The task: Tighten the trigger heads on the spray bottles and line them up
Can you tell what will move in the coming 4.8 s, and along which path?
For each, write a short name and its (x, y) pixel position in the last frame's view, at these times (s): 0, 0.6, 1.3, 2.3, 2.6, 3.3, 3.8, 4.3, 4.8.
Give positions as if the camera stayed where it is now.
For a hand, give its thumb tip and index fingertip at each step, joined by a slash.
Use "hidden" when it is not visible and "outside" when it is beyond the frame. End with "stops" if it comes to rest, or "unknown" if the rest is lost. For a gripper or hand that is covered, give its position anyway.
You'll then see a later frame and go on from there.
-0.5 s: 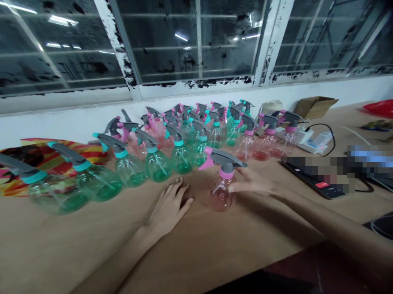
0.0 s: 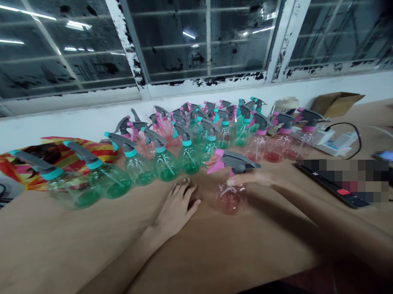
pink spray bottle: (232, 188) (228, 188) (220, 184) (218, 185) (218, 185) (219, 185) (218, 189) (216, 190) (214, 190)
green spray bottle: (69, 187) (69, 187) (69, 187) (69, 187) (69, 187) (69, 187) (69, 187) (73, 192) (78, 187)
left hand: (199, 200)/(196, 188) (196, 198)/(195, 187) (182, 189)/(183, 182) (156, 188)/(159, 185) (159, 189)/(162, 183) (150, 188)/(151, 188) (120, 194)/(103, 194) (85, 203)/(52, 203) (91, 197)/(72, 195)
right hand: (225, 182)/(214, 160) (213, 174)/(203, 159) (207, 169)/(200, 153) (206, 169)/(200, 160) unknown

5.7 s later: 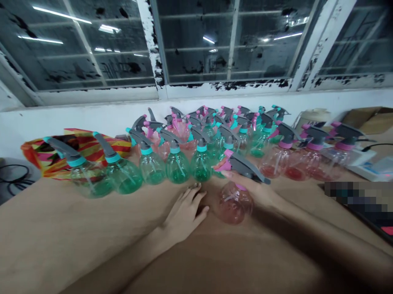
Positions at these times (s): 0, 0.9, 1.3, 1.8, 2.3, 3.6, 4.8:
pink spray bottle: (235, 195) (239, 202) (237, 204) (239, 205) stops
right hand: (225, 174)/(219, 164) (224, 184)/(225, 182) (224, 185)/(221, 178) (225, 185)/(223, 184) (224, 186)/(219, 180) (224, 185)/(225, 186) (224, 188)/(217, 175)

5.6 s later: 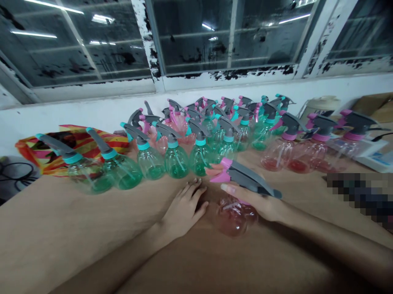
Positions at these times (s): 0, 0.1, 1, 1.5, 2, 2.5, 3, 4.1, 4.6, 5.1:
pink spray bottle: (237, 207) (237, 208) (236, 208) (237, 210) (236, 209) (244, 202) (261, 160) (252, 147) stops
pink spray bottle: (279, 151) (279, 151) (279, 151) (279, 151) (279, 151) (279, 151) (279, 151) (279, 151) (281, 146) (283, 142)
right hand: (222, 190)/(212, 169) (223, 189)/(212, 169) (222, 187)/(215, 182) (223, 190)/(215, 183) (225, 207)/(229, 203) (244, 212)/(250, 189) (261, 158)/(265, 150) (257, 144)/(261, 134) (275, 153)/(273, 147) (258, 152)/(256, 149)

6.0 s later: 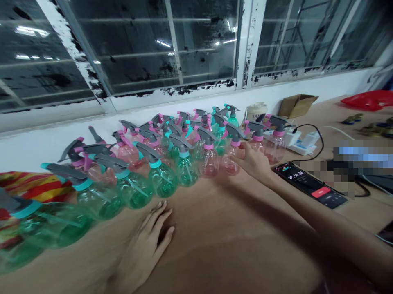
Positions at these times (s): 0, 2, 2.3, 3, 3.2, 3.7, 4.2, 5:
pink spray bottle: (233, 156) (193, 222) (194, 221) (192, 227) (193, 227) (192, 227) (190, 229) (190, 230)
right hand: (230, 154)/(238, 145) (169, 215)/(169, 217) (167, 216)/(168, 222) (157, 223)/(150, 219) (157, 225)/(147, 211) (156, 222)/(149, 216) (155, 227)/(147, 217) (154, 228)/(152, 220)

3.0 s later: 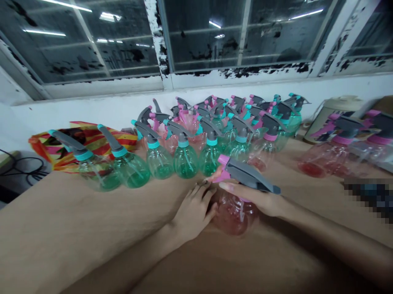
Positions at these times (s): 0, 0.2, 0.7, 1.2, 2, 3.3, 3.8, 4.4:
pink spray bottle: (236, 206) (238, 207) (239, 206) (240, 207) (239, 209) (239, 211) (247, 218) (246, 214)
right hand: (223, 187)/(215, 182) (223, 189)/(211, 175) (222, 187)/(213, 180) (222, 190)/(214, 179) (222, 191)/(217, 184) (222, 188)/(218, 182) (229, 191)/(238, 197) (229, 191)/(224, 183)

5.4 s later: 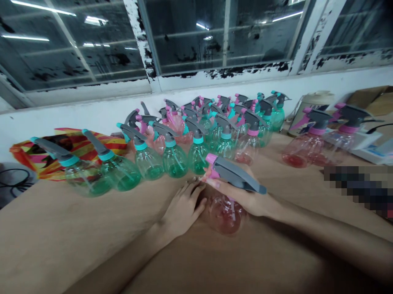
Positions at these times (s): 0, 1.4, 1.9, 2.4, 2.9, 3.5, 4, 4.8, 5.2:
pink spray bottle: (227, 205) (248, 216) (242, 213) (243, 223) (245, 219) (297, 177) (281, 147) (271, 139) (274, 138)
left hand: (203, 199)/(206, 187) (199, 207)/(200, 193) (203, 222)/(201, 202) (203, 223)/(200, 202) (203, 229)/(201, 205) (218, 230)/(214, 206) (211, 227)/(220, 205) (208, 227)/(219, 202) (206, 226)/(218, 201)
right hand: (210, 183)/(215, 187) (229, 189)/(225, 178) (217, 180)/(219, 179) (217, 194)/(218, 188) (232, 223)/(229, 187) (299, 174)/(294, 161) (281, 143)/(288, 133) (272, 139)/(278, 126) (300, 147)/(298, 141)

